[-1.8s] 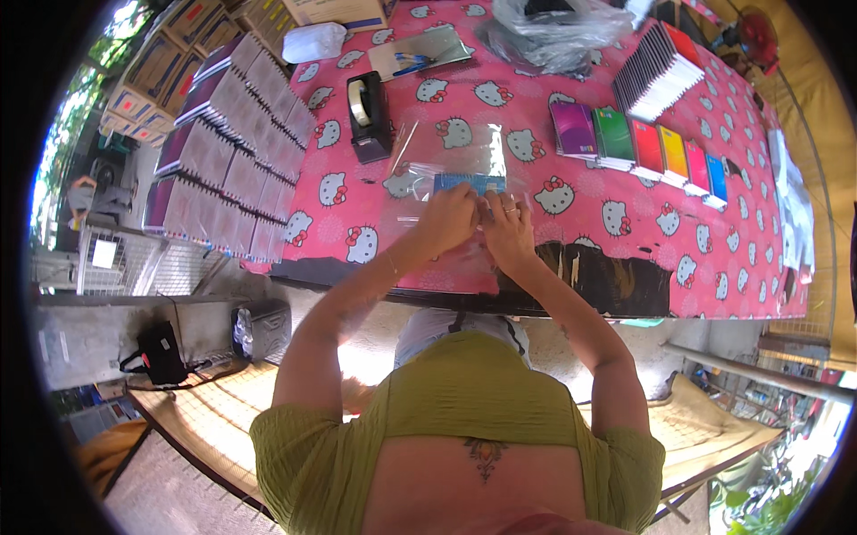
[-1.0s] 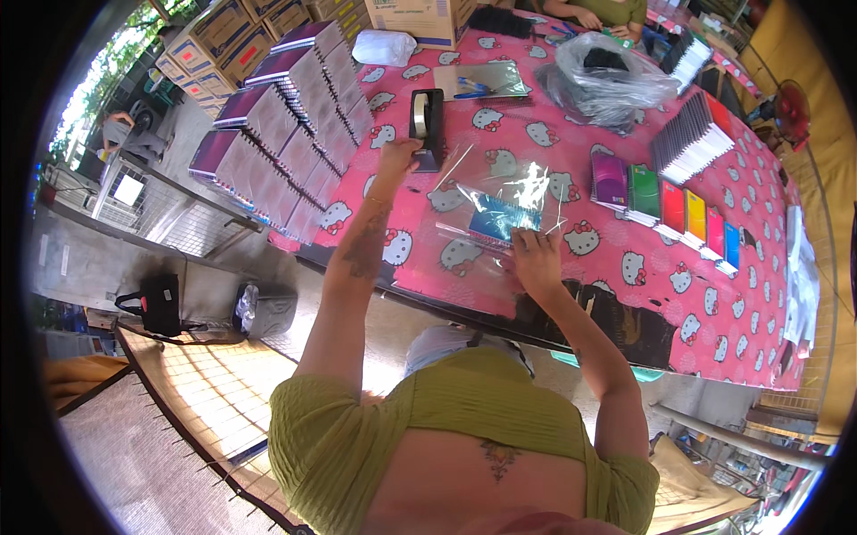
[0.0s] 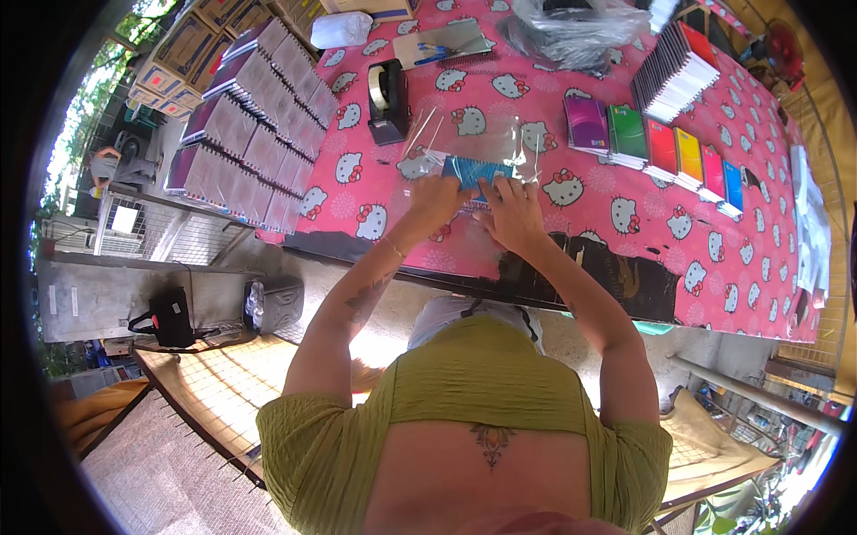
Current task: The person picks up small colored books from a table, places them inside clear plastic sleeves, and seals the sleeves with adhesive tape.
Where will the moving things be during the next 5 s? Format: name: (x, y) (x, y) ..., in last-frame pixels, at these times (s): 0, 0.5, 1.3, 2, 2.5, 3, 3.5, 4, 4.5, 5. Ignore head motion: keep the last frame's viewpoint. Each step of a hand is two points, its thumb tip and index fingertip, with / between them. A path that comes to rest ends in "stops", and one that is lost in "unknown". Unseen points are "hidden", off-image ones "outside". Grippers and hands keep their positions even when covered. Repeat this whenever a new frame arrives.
stack of small spiral notebooks: (477, 181) (480, 179) (477, 180) (485, 181) (480, 177) (483, 185) (481, 181) (485, 177) (482, 182) (495, 179)
clear plastic sleeve: (477, 181) (483, 175) (480, 170) (487, 172) (484, 165) (483, 181) (483, 175) (485, 173) (484, 179) (496, 176)
left hand: (472, 199)/(449, 197) (448, 178)/(449, 162) (383, 133)/(381, 129) (475, 151)/(484, 146) (482, 157)/(483, 132) (472, 181)/(475, 161) (475, 150)/(468, 131) (381, 123)/(385, 122) (481, 151)/(476, 138) (496, 142)/(487, 132)
right hand: (479, 210)/(486, 185) (519, 124)/(509, 150) (464, 178)/(466, 154) (501, 204)/(502, 169) (494, 147)/(499, 134) (488, 181)/(489, 167) (493, 161)/(508, 139) (499, 159)/(514, 142) (496, 158)/(513, 143) (520, 161)/(526, 151)

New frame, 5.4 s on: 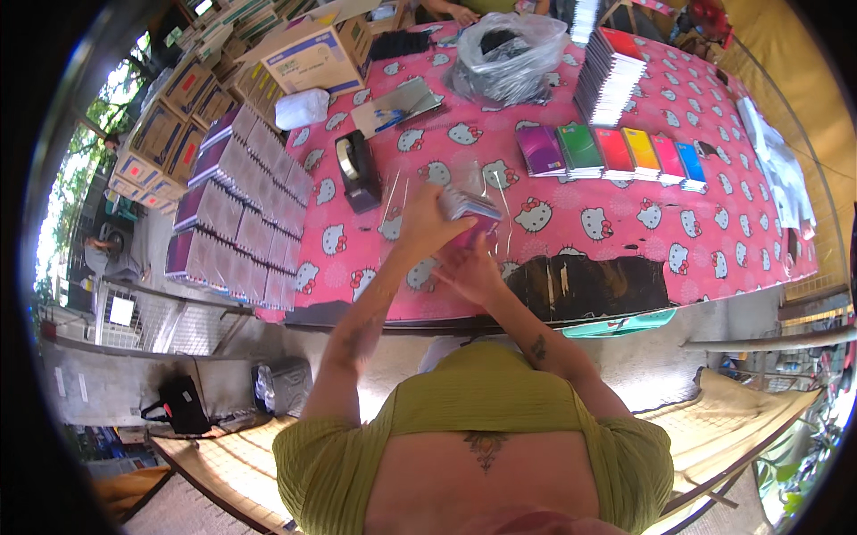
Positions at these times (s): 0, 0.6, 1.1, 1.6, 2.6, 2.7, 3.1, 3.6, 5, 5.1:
stack of small spiral notebooks: (469, 218) (459, 235) (434, 243) (420, 242) (431, 244) (438, 245) (450, 248) (453, 249) (452, 242) (455, 241)
clear plastic sleeve: (469, 215) (459, 224) (435, 232) (418, 231) (431, 235) (437, 236) (450, 238) (453, 247) (451, 238) (455, 237)
left hand: (468, 227)/(443, 191) (442, 218)/(428, 197) (358, 183)/(359, 186) (370, 202)/(368, 199) (437, 213)/(444, 205) (452, 213)/(459, 207) (470, 208)/(460, 167) (460, 238)/(462, 216) (352, 201)/(350, 205) (372, 194)/(368, 194)
right hand: (469, 235)/(447, 238) (466, 242)/(475, 209) (452, 240)/(453, 220) (452, 236)/(457, 211) (482, 239)/(488, 203) (481, 257)/(477, 227) (471, 246)/(471, 220) (476, 243)/(472, 220) (476, 222)/(479, 206) (475, 221)/(478, 204)

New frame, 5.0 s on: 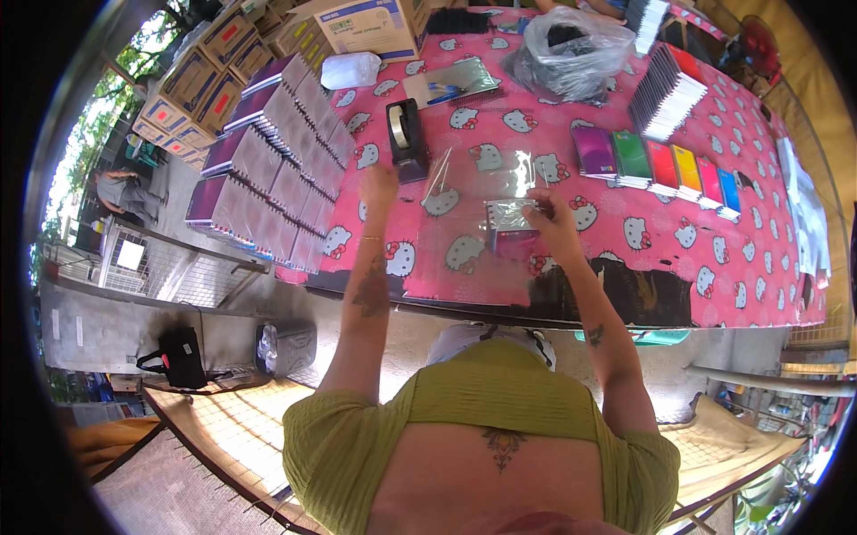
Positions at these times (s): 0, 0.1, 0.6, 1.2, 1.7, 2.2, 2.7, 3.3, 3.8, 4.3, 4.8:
stack of small spiral notebooks: (512, 227) (515, 227) (504, 226) (381, 230) (326, 237) (365, 230) stops
clear plastic sleeve: (512, 223) (515, 223) (504, 224) (381, 230) (326, 237) (365, 230) stops
blue notebook: hidden hidden hidden hidden (735, 189) (743, 190) (776, 225) (784, 241) stops
purple notebook: hidden hidden hidden hidden (595, 149) (595, 149) (582, 148) (670, 249) hidden hidden hidden
red notebook: hidden hidden hidden hidden hidden (676, 165) (676, 165) (674, 165) (677, 240) (678, 228) hidden
green notebook: hidden hidden hidden hidden hidden (646, 156) (646, 156) (638, 153) (672, 263) (670, 254) hidden
pink notebook: hidden hidden hidden hidden hidden (719, 182) (719, 182) (719, 182) (719, 182) (704, 211) (677, 242)
yellow notebook: hidden hidden hidden hidden hidden (701, 170) (701, 170) (701, 170) (701, 170) (695, 171) (663, 258)
left hand: (396, 169)/(392, 173) (421, 165)/(416, 165) (499, 200)/(500, 196) (391, 219)/(361, 189) (360, 216)/(341, 200) (657, 235)/(665, 206) (581, 174)/(584, 155) (649, 193)/(650, 163) (692, 226)/(668, 224) (685, 173)/(688, 167) (672, 216)/(664, 209)
right hand: (526, 211)/(530, 195) (524, 210)/(529, 193) (515, 207)/(521, 185) (517, 227)/(508, 215) (583, 246)/(588, 235) (721, 221)/(733, 198) (710, 256)/(712, 247) (671, 195)/(671, 176) (677, 265)/(674, 249) (693, 238)/(694, 225) (666, 190)/(668, 172)

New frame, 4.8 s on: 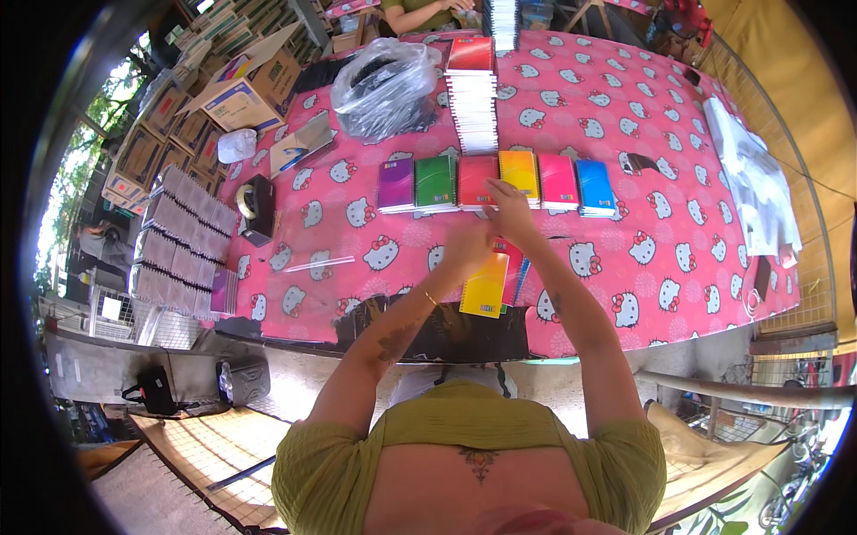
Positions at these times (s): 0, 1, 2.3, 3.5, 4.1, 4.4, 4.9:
stack of small spiral notebooks: hidden hidden (481, 277) (451, 281) (445, 291) (461, 298) (311, 280)
yellow notebook: (485, 284) (477, 306) (475, 314) hidden hidden hidden hidden
red notebook: (478, 181) (504, 280) hidden hidden hidden hidden hidden
yellow notebook: (518, 174) (513, 176) (498, 246) hidden hidden hidden hidden
purple notebook: (396, 183) (389, 188) (478, 278) hidden hidden hidden hidden
left hand: (493, 233)/(486, 227) (417, 210)/(402, 202) (459, 261)/(461, 257) (452, 307)/(444, 256) (437, 310)/(430, 256) (466, 321)/(464, 262) (303, 269)/(305, 266)
right hand: (487, 204)/(485, 184) (506, 219)/(502, 199) (483, 256)/(494, 250) (435, 299)/(475, 258) (439, 309)/(460, 272) (447, 302)/(466, 268) (367, 285)/(368, 251)

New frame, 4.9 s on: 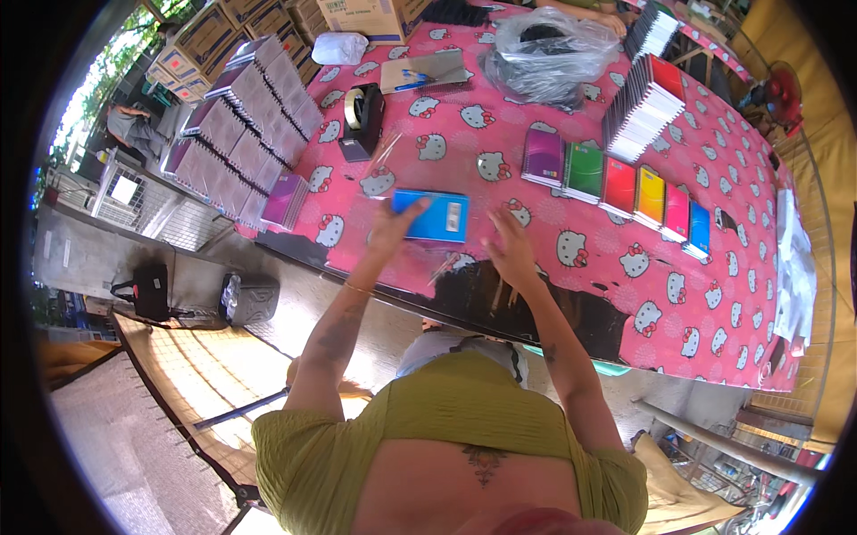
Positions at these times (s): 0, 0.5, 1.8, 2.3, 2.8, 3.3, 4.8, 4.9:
stack of small spiral notebooks: (431, 217) (449, 205) (442, 202) stops
clear plastic sleeve: (426, 214) (426, 214) (439, 186) (438, 191) (433, 202) stops
left hand: (435, 201)/(422, 199) (443, 191)/(428, 199) (444, 160)/(442, 158) (452, 171)/(457, 162) (438, 206)/(444, 202) (408, 206)/(410, 187) (443, 205)/(420, 202) (439, 211)/(417, 207)
right hand: (489, 244)/(504, 209) (482, 242)/(498, 205) (416, 243)/(426, 213) (418, 238)/(427, 208) (422, 238)/(431, 211) (449, 231)/(452, 205) (442, 228)/(450, 204) (439, 225)/(447, 199)

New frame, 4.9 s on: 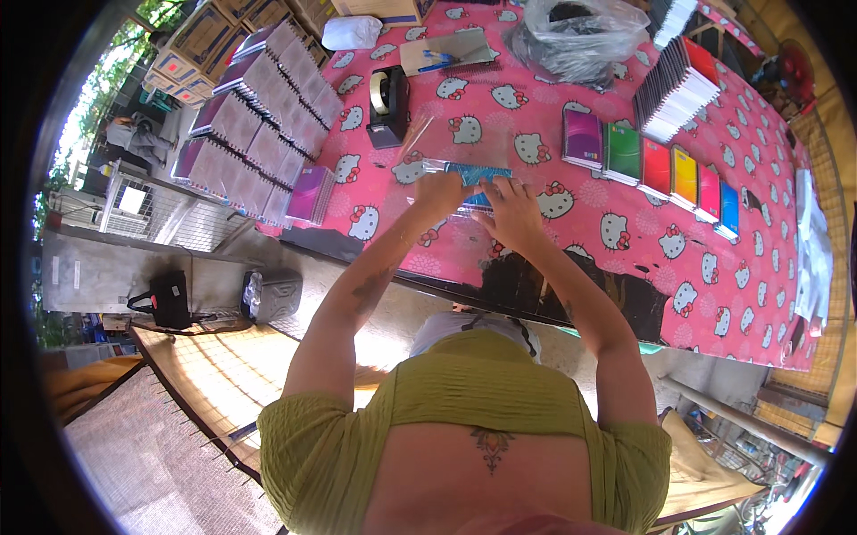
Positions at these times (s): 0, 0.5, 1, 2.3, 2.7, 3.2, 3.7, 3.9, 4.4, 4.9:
left hand: (476, 197)/(452, 193) (453, 183)/(455, 165) (376, 120)/(377, 121) (477, 164)/(483, 160) (490, 151)/(488, 119) (472, 191)/(475, 172) (468, 163)/(466, 143) (381, 122)/(376, 119) (394, 128)/(390, 128) (487, 157)/(480, 161)
right hand: (479, 212)/(486, 184) (517, 132)/(509, 163) (487, 181)/(485, 159) (505, 194)/(508, 164) (491, 184)/(491, 168) (489, 191)/(488, 174) (494, 173)/(506, 152) (491, 170)/(505, 151) (493, 172)/(507, 151) (486, 185)/(502, 161)

